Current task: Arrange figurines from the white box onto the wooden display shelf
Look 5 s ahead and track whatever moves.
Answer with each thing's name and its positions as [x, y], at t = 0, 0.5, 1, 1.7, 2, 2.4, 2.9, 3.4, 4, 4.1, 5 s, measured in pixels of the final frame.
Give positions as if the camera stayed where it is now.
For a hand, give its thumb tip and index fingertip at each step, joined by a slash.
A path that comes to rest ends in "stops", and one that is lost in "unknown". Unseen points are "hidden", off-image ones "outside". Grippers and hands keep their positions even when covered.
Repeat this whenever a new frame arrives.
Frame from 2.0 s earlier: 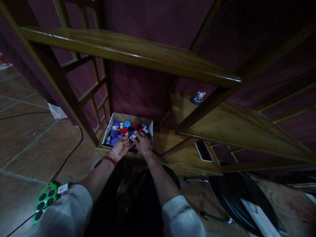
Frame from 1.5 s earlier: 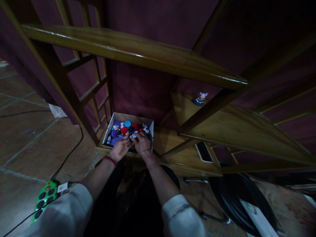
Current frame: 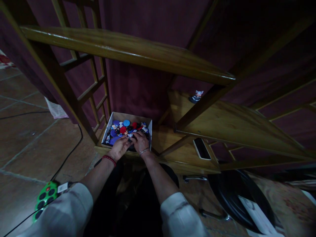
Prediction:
small white cat figurine on a dark base: [130, 136] [131, 137] [134, 139] [139, 146] [139, 147] [141, 153] [142, 161] [165, 172] [237, 178] [252, 172] [249, 123]
left hand: [128, 138]/[128, 136] [130, 138]/[129, 136] [132, 143]/[132, 139] [136, 148]/[136, 146] [135, 149]/[137, 145] [136, 155]/[137, 149] [138, 164]/[138, 157] [165, 179]/[163, 167] [243, 191]/[231, 169] [257, 186]/[241, 163] [246, 131]/[253, 120]
right hand: [132, 138]/[130, 134] [134, 139]/[132, 135] [137, 141]/[135, 137] [142, 148]/[141, 144] [142, 150]/[140, 146] [142, 155]/[140, 152] [143, 164]/[141, 162] [167, 174]/[163, 170] [248, 187]/[231, 176] [263, 181]/[243, 169] [250, 127]/[240, 121]

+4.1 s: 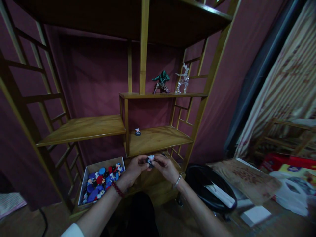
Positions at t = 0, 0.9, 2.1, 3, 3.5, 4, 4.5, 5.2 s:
small white cat figurine on a dark base: [151, 161] [152, 139] [151, 132] [147, 130] stops
left hand: [151, 165]/[149, 159] [152, 143]/[152, 138] [152, 137]/[152, 133] [151, 138]/[151, 133] [151, 137]/[149, 135] stops
right hand: [152, 162]/[149, 161] [153, 141]/[151, 139] [151, 133]/[150, 133] [147, 131]/[147, 131] stops

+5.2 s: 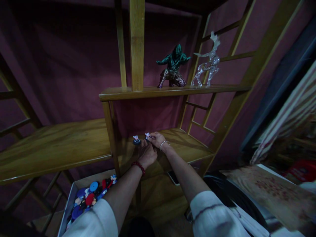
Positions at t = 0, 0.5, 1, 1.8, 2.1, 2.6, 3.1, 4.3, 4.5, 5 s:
left hand: [155, 149]/[150, 144] [155, 150]/[150, 144] [156, 155]/[151, 147] [149, 181]/[157, 177] [138, 203]/[147, 196] [108, 225]/[117, 217] outside/[94, 222] [79, 224]/[84, 217] [79, 223]/[85, 215] [78, 226]/[84, 220]
right hand: [148, 138]/[147, 137] [148, 139]/[147, 136] [156, 141]/[154, 138] [152, 170]/[147, 168] [142, 191]/[136, 188] [115, 213]/[108, 209] [95, 222]/[89, 221] [92, 210]/[86, 204] [92, 211]/[85, 202] [100, 210]/[94, 211]

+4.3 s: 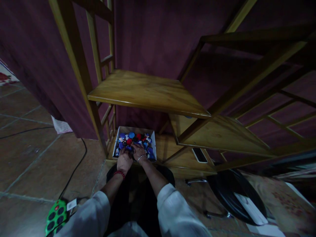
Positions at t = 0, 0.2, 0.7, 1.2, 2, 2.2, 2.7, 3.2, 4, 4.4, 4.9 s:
right hand: [135, 151]/[130, 146] [135, 152]/[130, 144] [141, 154]/[136, 152] [139, 156]/[136, 153] [138, 156]/[136, 152] [139, 156]/[137, 153] [137, 157]/[135, 153] [138, 157]/[136, 153] [136, 158]/[134, 154] [134, 156]/[132, 154] [131, 154]/[130, 156]

